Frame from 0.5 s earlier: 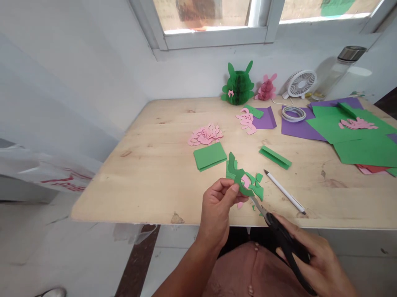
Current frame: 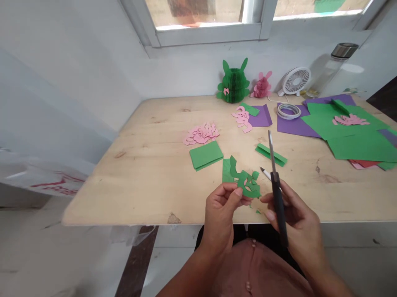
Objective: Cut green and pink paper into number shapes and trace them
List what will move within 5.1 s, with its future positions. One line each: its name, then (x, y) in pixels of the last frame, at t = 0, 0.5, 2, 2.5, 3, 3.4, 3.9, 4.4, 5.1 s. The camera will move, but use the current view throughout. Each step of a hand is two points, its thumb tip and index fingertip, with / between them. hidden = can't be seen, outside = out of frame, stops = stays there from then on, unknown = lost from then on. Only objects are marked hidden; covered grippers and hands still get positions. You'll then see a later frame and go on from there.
black-handled scissors: (276, 186) (265, 175) (269, 220) (267, 221) (267, 220) (267, 220) (267, 219) (269, 220) (285, 211)
green paper number cutout: (241, 178) (244, 181) (230, 173) (232, 175) (230, 176) (229, 176) (228, 176) (229, 175) (233, 174)
left hand: (243, 187)/(241, 191) (243, 187)/(241, 188) (230, 178)/(228, 183) (233, 180)/(231, 184) stops
right hand: (264, 207)/(273, 178) (256, 193)/(260, 167) (270, 240)/(265, 210) (273, 238)/(267, 211) (274, 237)/(268, 209) (276, 237)/(269, 210) (275, 237)/(268, 210) (275, 237)/(269, 210) (280, 230)/(278, 203)

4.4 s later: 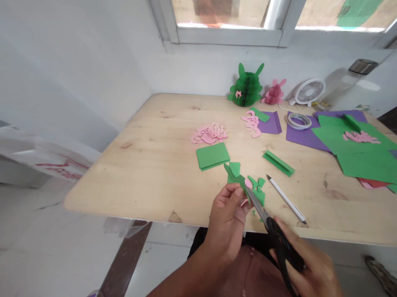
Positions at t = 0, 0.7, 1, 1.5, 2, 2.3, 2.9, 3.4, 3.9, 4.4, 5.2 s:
black-handled scissors: (274, 231) (292, 224) (284, 199) (279, 180) (277, 181) (286, 197) (278, 238) (275, 237) (275, 237) (276, 238) (278, 237)
green paper number cutout: (239, 181) (244, 180) (248, 183) (248, 186) (250, 187) (244, 182) (251, 183) (255, 184) (258, 185) (255, 184) (253, 184)
left hand: (244, 188)/(240, 190) (245, 187)/(241, 189) (248, 190)/(245, 192) (246, 192)/(244, 194) (250, 194)/(246, 194) (245, 190)/(240, 191) (250, 190)/(244, 192) (257, 194)/(251, 196) (261, 193)/(254, 196) (258, 193)/(251, 194) (257, 193)/(252, 193)
right hand: (279, 250)/(277, 221) (286, 243)/(285, 214) (274, 218)/(278, 190) (264, 198)/(273, 175) (263, 200)/(271, 175) (276, 217)/(279, 190) (278, 263)/(270, 226) (274, 267)/(268, 229) (272, 264)/(271, 227) (275, 259)/(282, 228) (277, 255)/(287, 228)

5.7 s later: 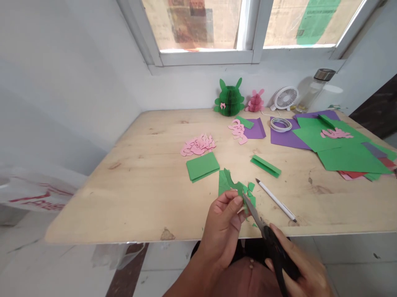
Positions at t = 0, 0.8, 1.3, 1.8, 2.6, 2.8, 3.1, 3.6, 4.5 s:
black-handled scissors: (270, 239) (274, 240) (273, 239) (274, 239) (267, 184) (266, 183) (264, 184) (261, 188) (269, 211)
green paper number cutout: (238, 188) (244, 189) (244, 189) (244, 188) (245, 191) (244, 191) (243, 191) (241, 193) (217, 204)
left hand: (243, 197)/(239, 198) (246, 197)/(241, 198) (245, 198)/(241, 198) (247, 197)/(242, 198) (246, 199)/(241, 200) (248, 201)/(242, 200) (246, 198)/(241, 199) (239, 188)/(234, 192) (225, 187)/(219, 190)
right hand: (275, 257)/(275, 228) (273, 263)/(269, 228) (271, 261)/(270, 228) (272, 259)/(271, 227) (257, 206)/(263, 179) (255, 203)/(261, 178) (254, 202)/(259, 179) (250, 205)/(257, 182) (264, 232)/(261, 206)

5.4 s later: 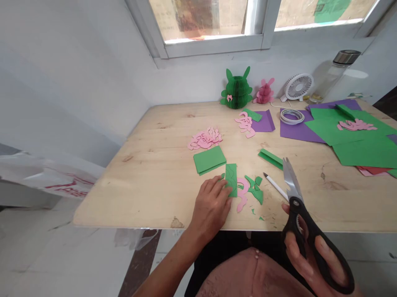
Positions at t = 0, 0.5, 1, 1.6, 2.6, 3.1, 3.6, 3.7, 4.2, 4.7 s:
black-handled scissors: (298, 214) (306, 215) (320, 197) (312, 170) (305, 172) (304, 174) (309, 177) stops
folded green paper with traced outline: (231, 180) (231, 180) (231, 180) (231, 180) (232, 186) (230, 181) (240, 191) (248, 195) (257, 201) (258, 199)
left hand: (228, 197)/(233, 193) (230, 199)/(235, 194) (229, 199)/(233, 195) (224, 171)/(229, 172) (226, 169)/(232, 171) (225, 168)/(229, 169) (238, 171)/(244, 174) (246, 173)/(250, 176) (254, 186)/(249, 192) (254, 187)/(250, 191)
right hand: (315, 246)/(292, 225) (317, 236)/(295, 208) (317, 212)/(318, 191) (319, 182)/(321, 167) (314, 182)/(311, 169) (312, 187)/(312, 175) (261, 188)/(256, 172) (245, 194)/(242, 190) (249, 193)/(244, 198) (254, 195)/(254, 209)

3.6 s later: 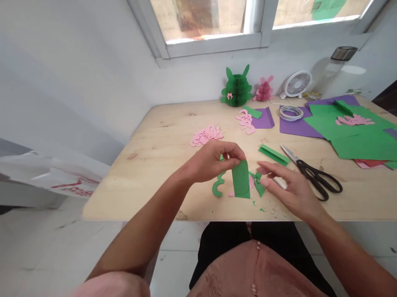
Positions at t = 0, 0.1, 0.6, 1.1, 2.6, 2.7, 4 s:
folded green paper with traced outline: (241, 179) (249, 183) (258, 190) (258, 189) (242, 209) (240, 205) (223, 201)
bunch of green paper scraps: (258, 183) (258, 183) hidden hidden (259, 185) (260, 185) (259, 194)
left hand: (239, 163)/(245, 165) (247, 165)/(251, 167) (254, 177)/(250, 183) (255, 178)/(250, 182) (247, 198)/(238, 204) (244, 194)/(237, 201) (220, 192)/(215, 196)
right hand: (261, 179)/(257, 164) (246, 184)/(243, 182) (250, 183)/(246, 189) (255, 186)/(255, 199) (264, 190)/(259, 184) (265, 192)/(260, 184) (262, 208)/(256, 192)

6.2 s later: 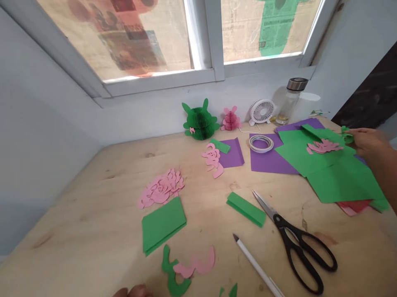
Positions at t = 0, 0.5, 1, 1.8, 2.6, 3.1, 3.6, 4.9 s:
bunch of green paper scraps: (347, 136) (342, 130) (336, 123) stops

